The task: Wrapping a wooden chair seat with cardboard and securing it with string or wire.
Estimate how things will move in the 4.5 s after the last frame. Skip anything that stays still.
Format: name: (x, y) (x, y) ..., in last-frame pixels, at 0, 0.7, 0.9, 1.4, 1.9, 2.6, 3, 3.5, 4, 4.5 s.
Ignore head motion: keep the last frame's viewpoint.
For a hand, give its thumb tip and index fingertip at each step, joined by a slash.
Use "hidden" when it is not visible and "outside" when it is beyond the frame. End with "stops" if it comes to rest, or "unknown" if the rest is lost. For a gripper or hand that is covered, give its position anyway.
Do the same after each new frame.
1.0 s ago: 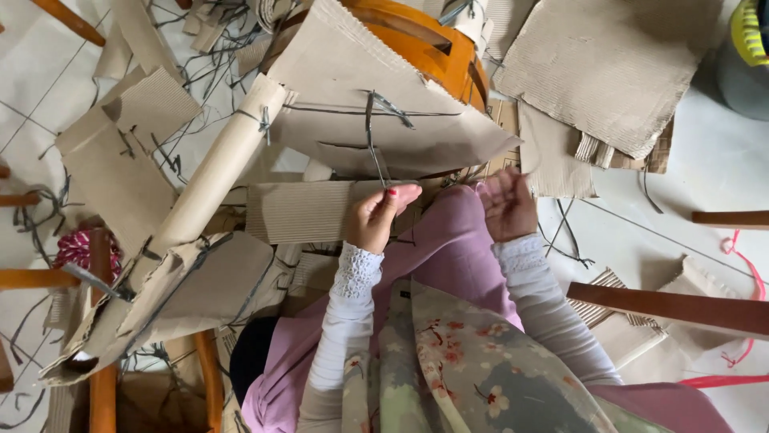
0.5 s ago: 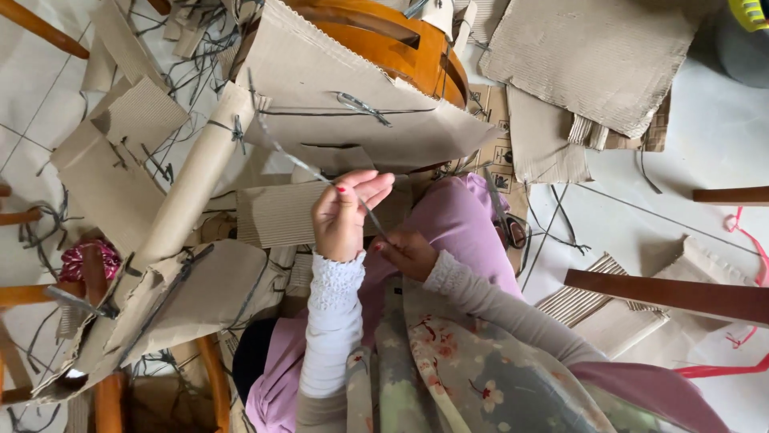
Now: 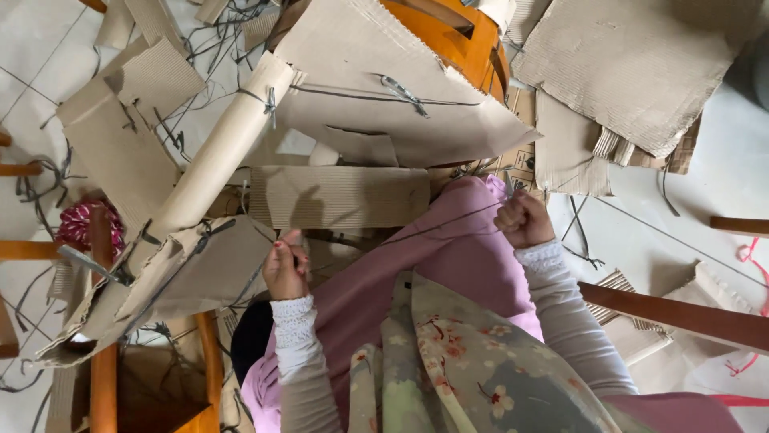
short thin dark string: (402, 236) (388, 249) (383, 262) (368, 277) (361, 275) (296, 326) hidden hidden hidden hidden
left hand: (279, 239)/(300, 231) (377, 256)/(387, 257) (349, 259)/(358, 257) (342, 247)/(346, 243) (317, 254)/(321, 249) (224, 348)/(220, 341) (224, 409)/(215, 408) (230, 432)/(228, 425) (303, 347)/(299, 336) (301, 328)/(306, 321)
right hand: (519, 194)/(523, 214) (421, 206)/(416, 218) (430, 205)/(430, 220) (373, 256)/(378, 263) (380, 260)/(391, 263) (358, 249)/(371, 258) (370, 265)/(386, 267) (359, 284)/(373, 282) (345, 288)/(350, 280) (346, 273)/(354, 276)

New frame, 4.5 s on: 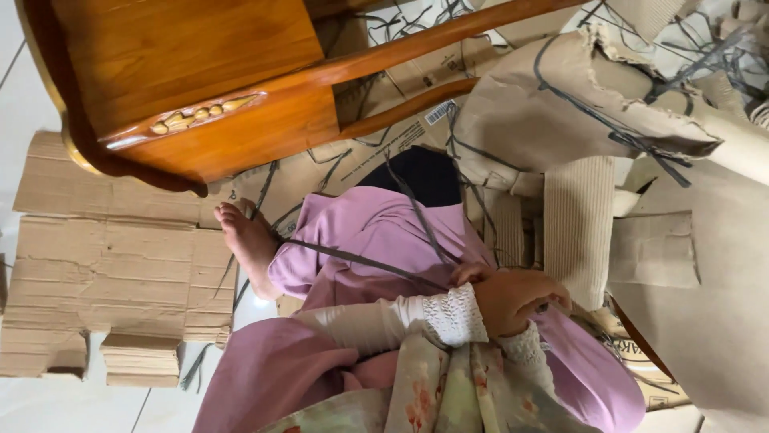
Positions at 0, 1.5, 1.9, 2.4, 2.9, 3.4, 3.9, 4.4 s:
long dark grey plastic string: (361, 260) (634, 351) (544, 326) (579, 344) (533, 312) (517, 300) (527, 303) (513, 280)
left hand: (554, 291)/(565, 297) (594, 307)/(587, 312) (516, 295)/(519, 289) (555, 327)/(574, 306) (506, 278)/(517, 270) (487, 267)/(491, 251) (508, 272)/(510, 263) (482, 215)/(464, 192)
right hand: (532, 278)/(528, 286) outside (590, 314)/(592, 327) (632, 332)/(639, 330) (598, 315)/(599, 324) (577, 302)/(589, 307) (568, 293)/(571, 289) (545, 276)/(561, 263)

